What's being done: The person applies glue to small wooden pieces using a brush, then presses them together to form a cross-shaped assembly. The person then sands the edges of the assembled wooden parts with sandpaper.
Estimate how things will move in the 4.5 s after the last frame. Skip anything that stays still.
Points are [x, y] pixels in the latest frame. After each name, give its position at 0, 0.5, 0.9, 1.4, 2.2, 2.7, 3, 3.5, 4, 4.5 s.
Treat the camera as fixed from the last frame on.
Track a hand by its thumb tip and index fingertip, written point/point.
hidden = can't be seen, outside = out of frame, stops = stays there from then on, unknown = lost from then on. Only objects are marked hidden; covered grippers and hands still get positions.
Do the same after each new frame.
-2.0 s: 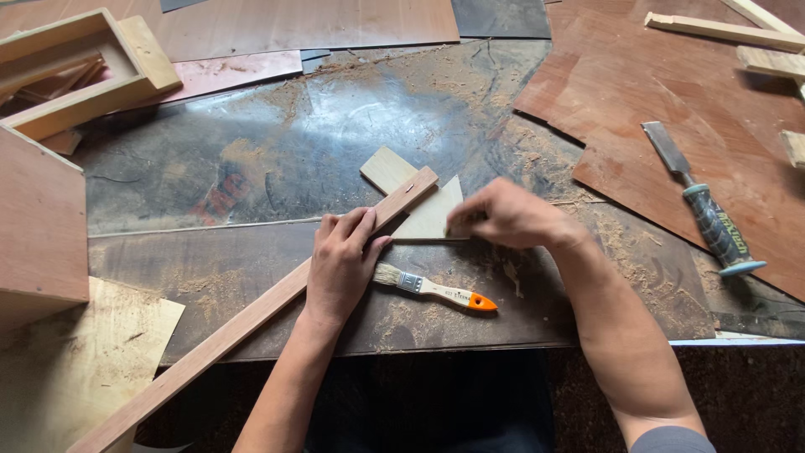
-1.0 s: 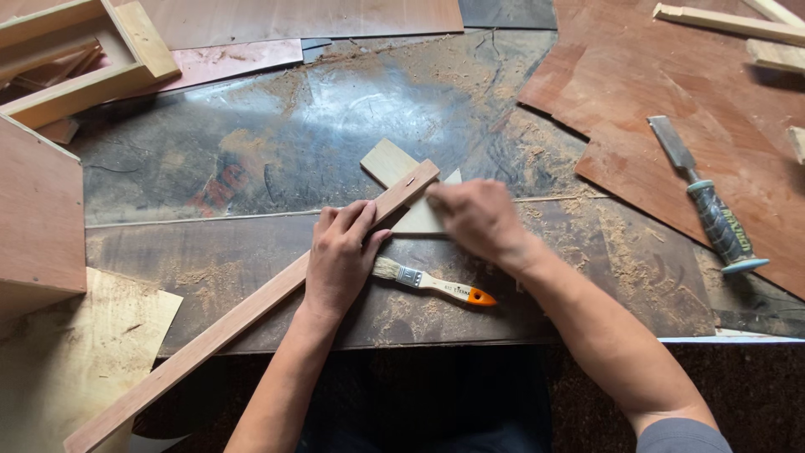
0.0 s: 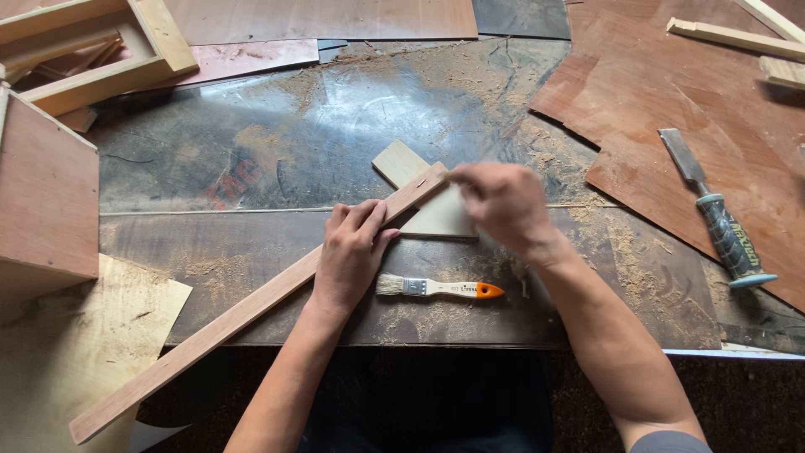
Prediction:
paintbrush with orange-tipped handle: [440, 288] [441, 298] [451, 298] [451, 200] [455, 185] [476, 166] [481, 168] [499, 171] [496, 190] [494, 179]
crumpled piece of sandpaper: hidden [493, 167] [493, 167] [493, 167] [493, 167] [491, 168] [490, 169] [488, 170] [524, 132] [522, 130]
right hand: [460, 183]/[449, 183] [457, 313]/[458, 293] [477, 305]/[466, 277] [472, 207]/[474, 191] [465, 188]/[463, 180] [472, 169]/[473, 164] [481, 167]/[481, 167] [504, 156]/[501, 165] [497, 162]/[496, 169] [501, 150]/[496, 163]

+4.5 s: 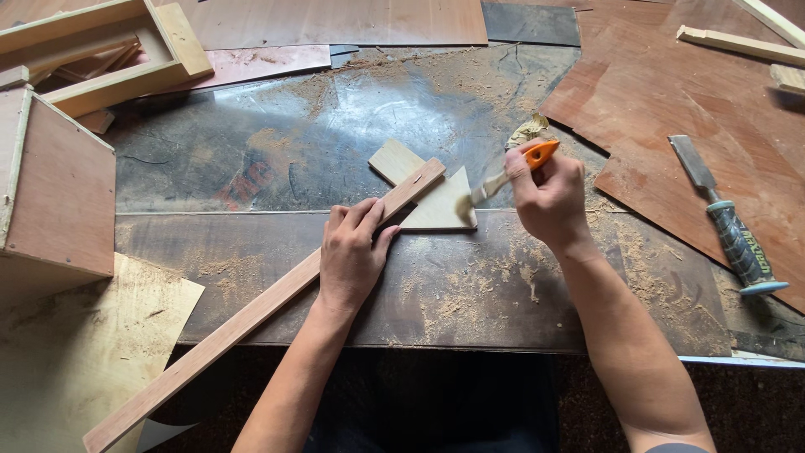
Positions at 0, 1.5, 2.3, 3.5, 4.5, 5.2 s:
paintbrush with orange-tipped handle: [499, 181] [505, 181] [498, 162] [496, 188] [496, 173] [494, 174]

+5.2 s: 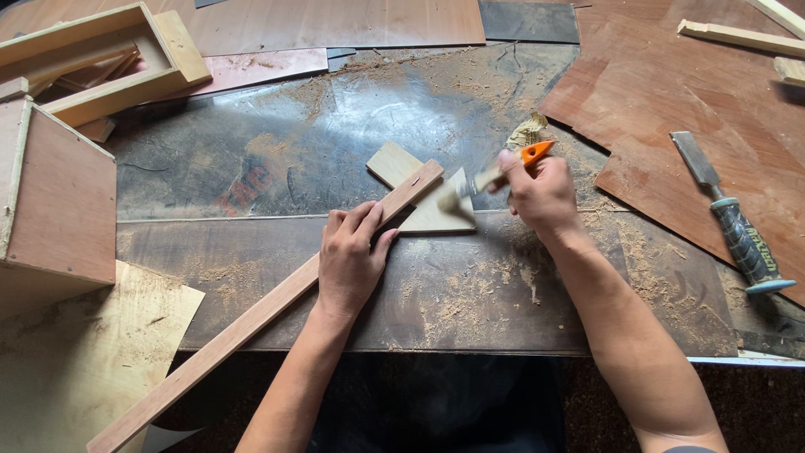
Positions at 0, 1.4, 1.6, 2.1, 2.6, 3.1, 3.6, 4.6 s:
paintbrush with orange-tipped handle: [493, 175] [476, 201] [472, 191] [464, 201] [455, 200] [452, 196] [462, 183] [481, 173]
right hand: [503, 154]/[497, 178] [485, 166]/[480, 188] [485, 167]/[480, 184] [474, 174]/[470, 192] [463, 180]/[460, 200] [460, 181]/[456, 201] [471, 174]/[463, 191] [497, 156]/[489, 173]

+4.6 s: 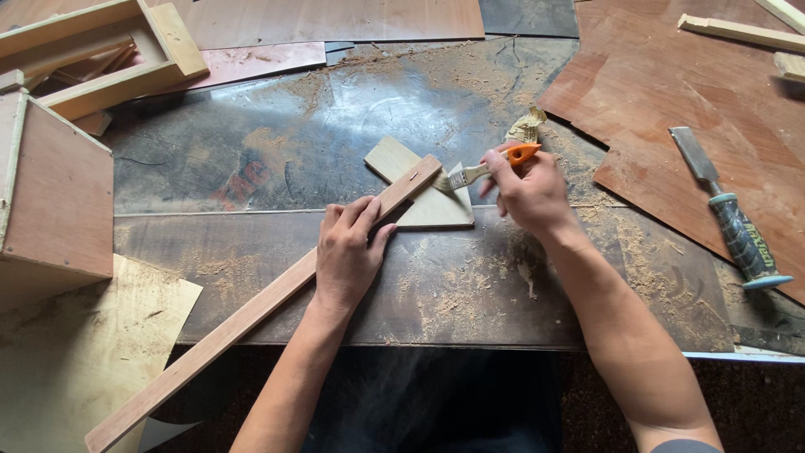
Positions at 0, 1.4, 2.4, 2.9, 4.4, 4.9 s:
long wooden strip with pale angled crosspiece: [289, 282] [262, 163] [392, 136] stops
paintbrush with orange-tipped handle: [482, 169] [519, 149] [461, 199] [466, 195] [308, 212] [308, 212]
crumpled piece of sandpaper: [525, 128] [525, 128] [521, 132] [518, 142] [477, 179] [442, 226]
left hand: [393, 229]/[378, 201] [361, 230]/[393, 205] [374, 181]/[396, 164] [482, 222]/[448, 217] [386, 257]/[386, 216] [388, 257]/[385, 214]
right hand: [497, 151]/[489, 168] [504, 150]/[509, 182] [513, 156]/[518, 143] [523, 151]/[519, 147] [486, 175]/[458, 151] [449, 224]/[437, 215]

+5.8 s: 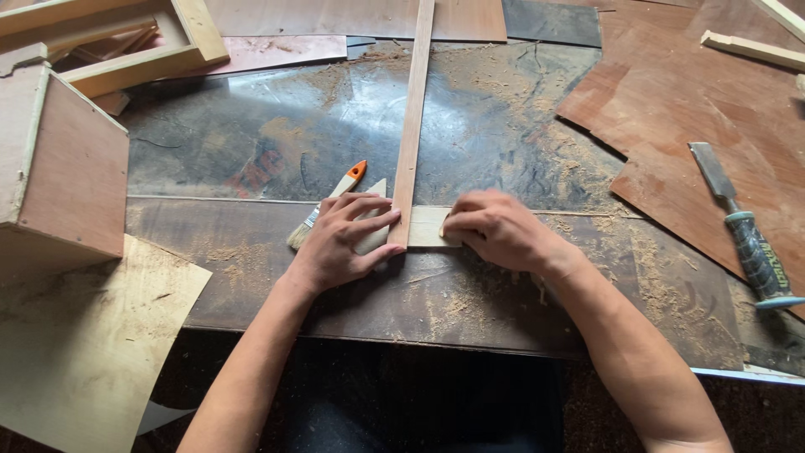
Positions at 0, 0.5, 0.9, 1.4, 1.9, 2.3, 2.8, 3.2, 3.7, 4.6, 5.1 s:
long wooden strip with pale angled crosspiece: [411, 126] [421, 130] [426, 129] [428, 129] [425, 130] [425, 128] [426, 130] [418, 126] stops
left hand: [402, 252]/[402, 215] [399, 251]/[397, 213] [396, 244]/[398, 205] [397, 243]/[399, 203] [396, 242]/[396, 202] [397, 242]/[396, 204] [397, 244]/[397, 206] [397, 243]/[394, 203] stops
right hand: [455, 225]/[451, 227] [458, 229]/[452, 229] [454, 228]/[449, 226] [466, 233]/[456, 229] [454, 238]/[448, 236] [451, 228]/[446, 227] [448, 226]/[446, 223] [441, 230]/[441, 230] [445, 218]/[442, 218] [438, 229]/[437, 230] [438, 224]/[437, 221]

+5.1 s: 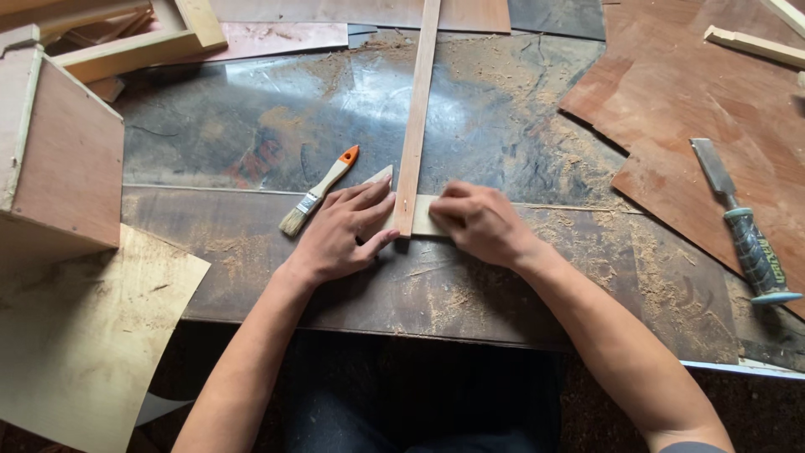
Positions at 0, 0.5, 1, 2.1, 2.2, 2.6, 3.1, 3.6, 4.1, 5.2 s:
long wooden strip with pale angled crosspiece: [416, 117] [419, 120] [423, 124] [421, 130] [422, 133] [438, 143] [420, 138] [423, 140] [416, 136] [411, 135]
left hand: [397, 238]/[393, 194] [399, 240]/[398, 200] [402, 248]/[402, 208] [403, 261]/[402, 208] [404, 263]/[401, 212] [410, 276]/[418, 203] [411, 271]/[414, 206] [411, 268]/[416, 206] [413, 264]/[415, 201] [409, 261]/[411, 198]
right hand: [438, 220]/[437, 218] [445, 202]/[445, 199] [429, 213]/[428, 210] [436, 205]/[434, 200] [431, 216]/[427, 210] [437, 227]/[431, 220] [432, 221]/[427, 216] [434, 229]/[432, 228] [430, 237]/[431, 235] [430, 228]/[426, 224]

